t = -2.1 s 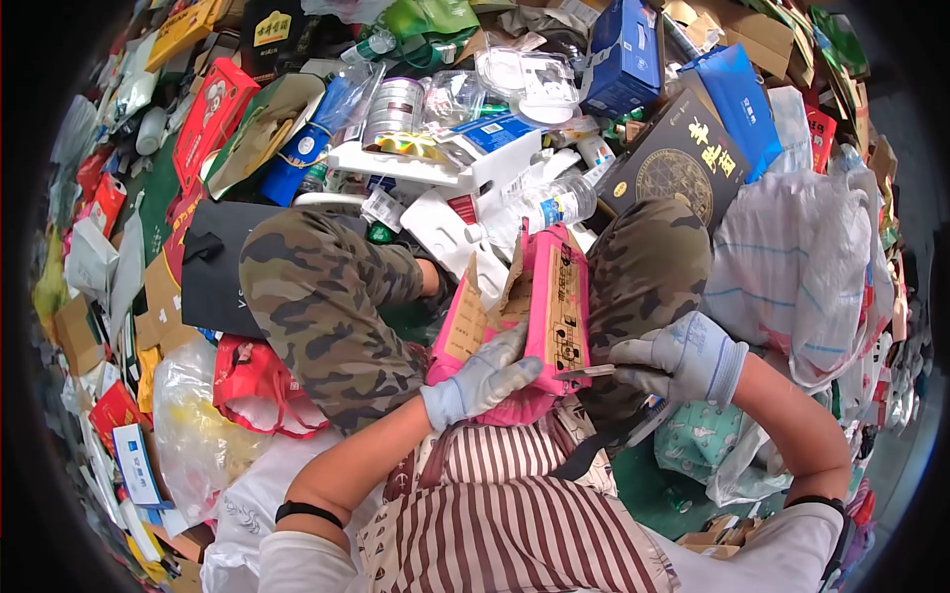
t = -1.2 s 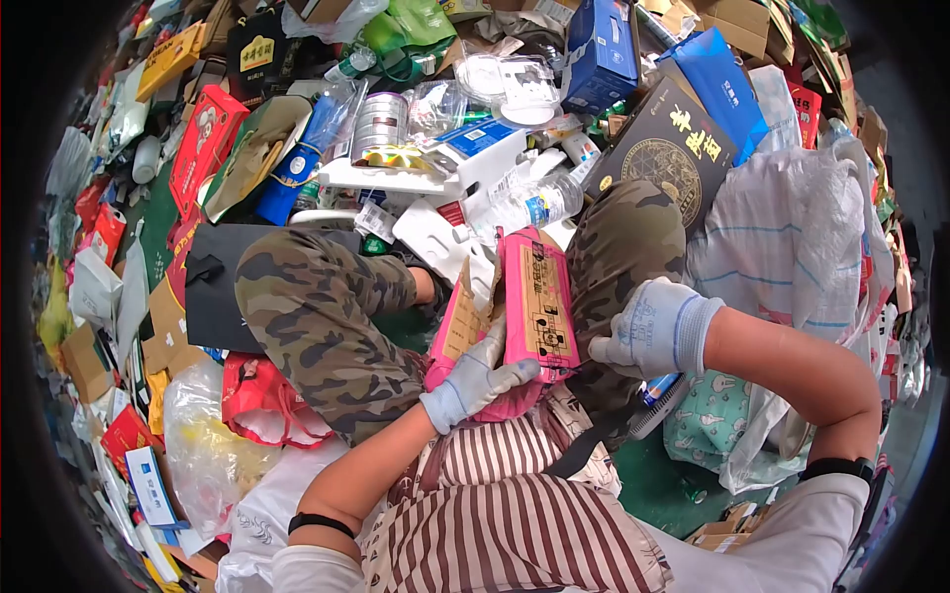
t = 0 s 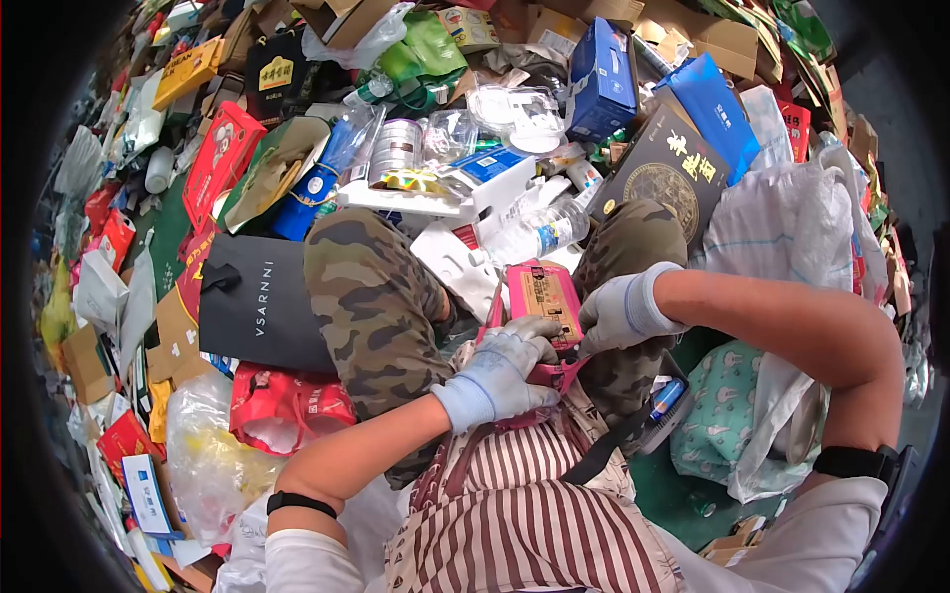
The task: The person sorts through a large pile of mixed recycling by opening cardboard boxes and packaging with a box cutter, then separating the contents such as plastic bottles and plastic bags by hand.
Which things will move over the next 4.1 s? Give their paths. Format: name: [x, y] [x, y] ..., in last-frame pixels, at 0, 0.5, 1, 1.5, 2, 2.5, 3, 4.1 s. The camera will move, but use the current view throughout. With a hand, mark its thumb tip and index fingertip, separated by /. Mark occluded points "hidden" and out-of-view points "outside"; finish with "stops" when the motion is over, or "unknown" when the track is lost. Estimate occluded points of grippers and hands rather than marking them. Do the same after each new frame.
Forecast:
pink cardboard box: [534, 319] [510, 307] [509, 304] [515, 305] [514, 297] [513, 302] [486, 319] [518, 305]
box cutter: [582, 345] [590, 358] [588, 353] [586, 380] [590, 360] [575, 312] [535, 273] [467, 230]
left hand: [552, 394]/[543, 365] [556, 376]/[539, 355] [559, 374]/[540, 354] [564, 384]/[551, 365] [539, 378]/[546, 369] [534, 364]/[538, 353] [483, 372]/[478, 364] [487, 366]/[508, 333]
right hand: [583, 355]/[593, 342] [611, 357]/[626, 346] [612, 365]/[620, 351] [600, 401]/[610, 393] [608, 381]/[618, 370] [557, 345]/[586, 299] [543, 327]/[527, 291] [520, 254]/[478, 217]

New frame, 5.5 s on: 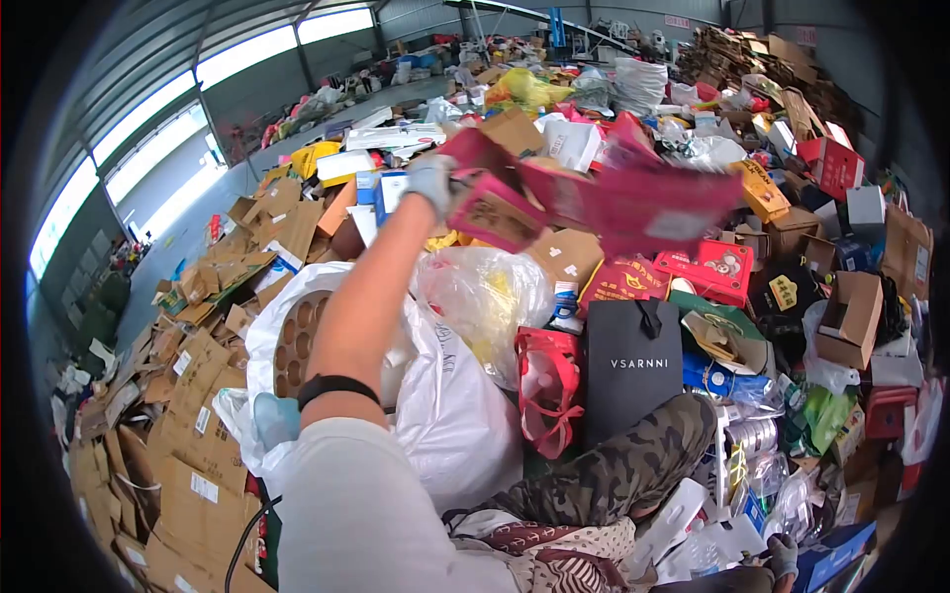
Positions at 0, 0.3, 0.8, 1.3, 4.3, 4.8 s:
left hand: [450, 172]/[451, 167] [247, 223]/[246, 221] [615, 151]/[608, 137] [797, 518]/[790, 523] unknown
right hand: [771, 543]/[772, 542] [767, 559]/[765, 559] [804, 572]/[804, 578] [823, 570]/outside unknown

